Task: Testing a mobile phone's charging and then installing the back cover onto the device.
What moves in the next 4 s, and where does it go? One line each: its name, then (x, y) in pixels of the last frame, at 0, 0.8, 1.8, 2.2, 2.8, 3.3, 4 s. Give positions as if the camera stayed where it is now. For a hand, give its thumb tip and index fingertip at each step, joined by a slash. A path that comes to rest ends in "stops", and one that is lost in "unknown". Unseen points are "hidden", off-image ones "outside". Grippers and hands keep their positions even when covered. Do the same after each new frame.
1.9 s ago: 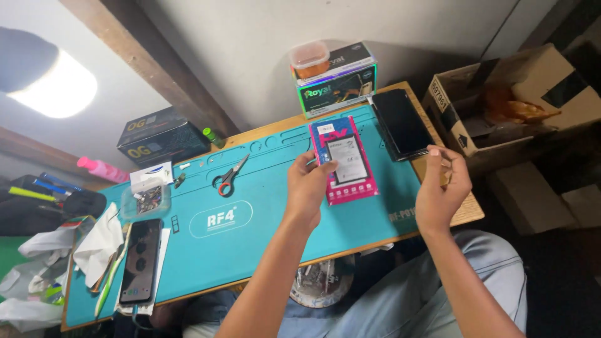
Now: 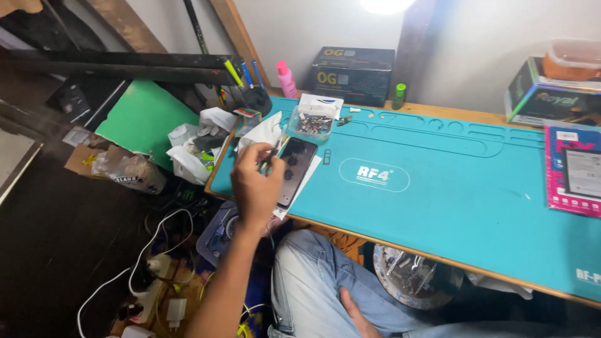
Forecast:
black and red scissors: (268, 161) (242, 167) (237, 172) stops
left hand: (273, 161)/(273, 149) (236, 167)/(234, 160) (427, 186)/(424, 181) (428, 186)/(426, 185) (424, 186)/(425, 186) (421, 185)/(426, 187) (417, 185)/(422, 187)
right hand: (346, 295)/(337, 292) (348, 284)/(322, 300) (497, 310)/(519, 290) (463, 283)/(484, 266) (469, 282)/(475, 264) (548, 323)/(563, 323) (525, 300)/(542, 311)

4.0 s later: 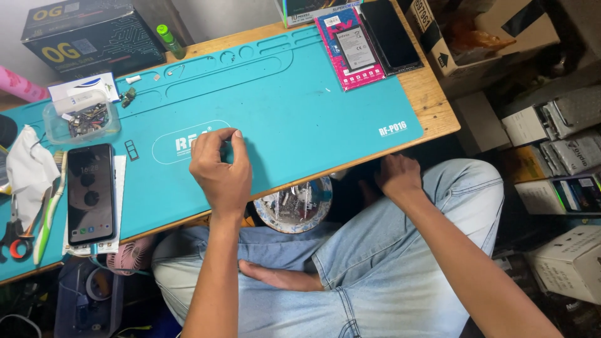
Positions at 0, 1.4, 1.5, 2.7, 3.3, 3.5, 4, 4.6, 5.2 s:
blue-backed smartphone: hidden (457, 193) (443, 196) (229, 197) (287, 125) (293, 120) (297, 126) (294, 120) (301, 115)
left hand: (231, 134)/(237, 133) (370, 180)/(381, 189) (355, 174)/(381, 187) (227, 256)/(209, 247) (290, 173)/(257, 149) (301, 153)/(257, 120) (301, 148)/(268, 120) (252, 121)/(256, 121) (186, 93)/(189, 95)
right hand: (376, 172)/(388, 173) (514, 191)/(501, 204) (498, 189)/(489, 206) (243, 177)/(237, 169) (298, 108)/(256, 118) (298, 108)/(278, 117) (300, 111)/(277, 125) (337, 88)/(289, 103) (304, 106)/(276, 95)

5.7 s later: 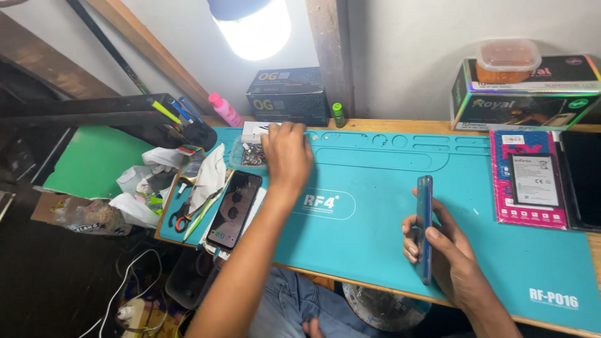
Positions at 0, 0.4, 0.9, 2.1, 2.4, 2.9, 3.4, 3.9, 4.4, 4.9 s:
blue-backed smartphone: (424, 229) (423, 231) (415, 231) (395, 222) stops
left hand: (300, 141)/(304, 134) (302, 136)/(308, 133) (336, 163)/(345, 157) (362, 213)/(357, 208) (362, 213)/(357, 208) (365, 213)/(359, 208) (366, 213)/(359, 208) (367, 214)/(360, 208) stops
right hand: (427, 227)/(413, 192) (423, 230)/(413, 192) (409, 228)/(417, 192) (372, 231)/(414, 188) stops

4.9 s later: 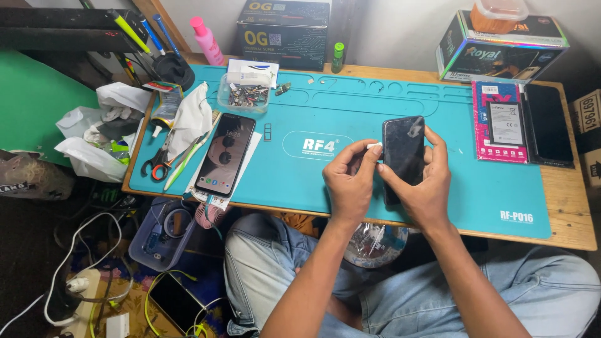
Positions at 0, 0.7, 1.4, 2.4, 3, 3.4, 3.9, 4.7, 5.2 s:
small white ejector pin tool: (374, 146) (374, 145) (371, 146) (351, 137) (316, 111) stops
left hand: (379, 148)/(376, 142) (378, 148)/(376, 142) (377, 146)/(378, 142) (352, 135)/(353, 130) (281, 187)/(281, 185) (225, 236)/(196, 229) (227, 211)/(168, 209) (202, 244)/(169, 238) (357, 148)/(358, 138)

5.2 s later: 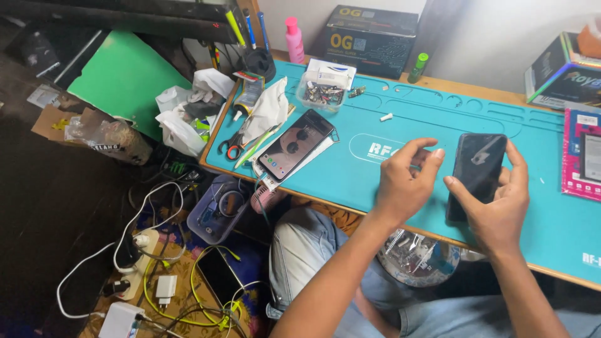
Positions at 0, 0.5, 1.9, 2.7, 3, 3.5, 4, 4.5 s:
left hand: (437, 155)/(436, 147) (446, 153)/(449, 157) (436, 165)/(437, 163) (434, 165)/(440, 165) (435, 163)/(439, 164) (441, 155)/(442, 153) stops
right hand: (448, 181)/(504, 141) (445, 183)/(500, 137) (443, 182)/(490, 133) (446, 183)/(491, 134) (448, 181)/(492, 133) (448, 182)/(493, 135) (448, 181)/(494, 135) (452, 178)/(502, 132)

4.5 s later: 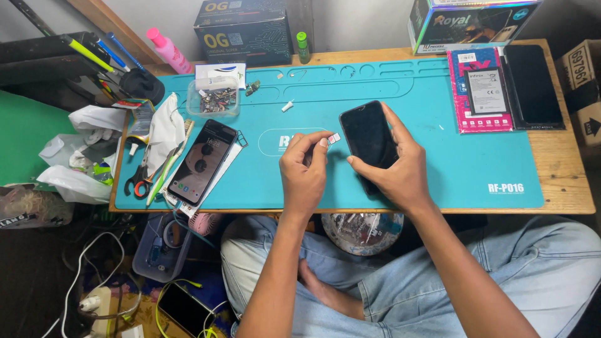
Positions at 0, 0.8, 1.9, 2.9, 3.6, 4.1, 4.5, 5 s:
blue-backed smartphone: (370, 144) (380, 140) (404, 143) (389, 179) (396, 188) (398, 188) (384, 176) (385, 178)
SIM card tray: (331, 140) (308, 152) (286, 139) stops
small white SIM card: (334, 138) (309, 153) stops
left hand: (322, 140)/(332, 135) (301, 156)/(303, 150) (283, 138)/(284, 151) (362, 162)/(366, 151) (360, 161)/(365, 165) (374, 177)/(368, 162) (407, 218)/(368, 158) (424, 219)/(382, 166)
right hand: (351, 158)/(381, 101) (357, 153)/(392, 97) (401, 143)/(401, 103) (392, 175)/(363, 149) (396, 185)/(364, 158) (386, 174)/(361, 154) (382, 164)/(357, 149) (379, 157)/(361, 154)

